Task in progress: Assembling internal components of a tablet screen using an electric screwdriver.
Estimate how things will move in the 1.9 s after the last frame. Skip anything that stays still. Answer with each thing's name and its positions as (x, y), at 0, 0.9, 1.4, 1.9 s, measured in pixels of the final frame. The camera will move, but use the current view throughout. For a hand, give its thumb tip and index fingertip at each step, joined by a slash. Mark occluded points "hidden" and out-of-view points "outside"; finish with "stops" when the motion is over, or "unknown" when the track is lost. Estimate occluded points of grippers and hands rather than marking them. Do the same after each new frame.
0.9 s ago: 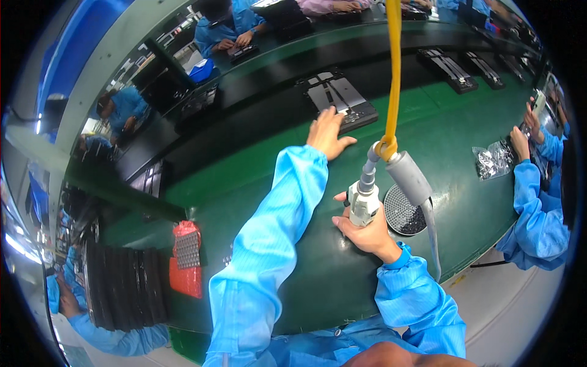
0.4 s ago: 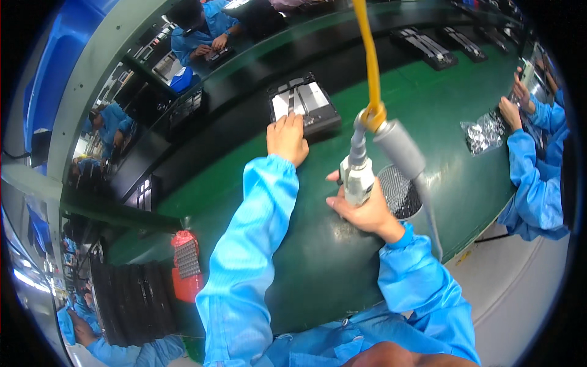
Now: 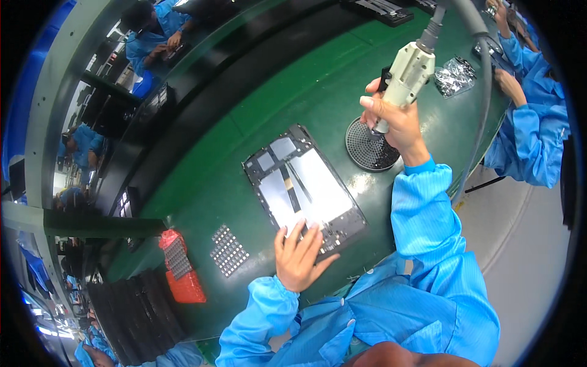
white electric screwdriver: (405, 81) (374, 96) (411, 86) (409, 79)
left hand: (326, 255)/(316, 232) (340, 251)/(330, 230) (337, 246)/(321, 224) (234, 244)/(219, 234)
right hand: (360, 103)/(363, 84) (340, 120)/(347, 105) (366, 108)/(365, 86) (363, 104)/(358, 82)

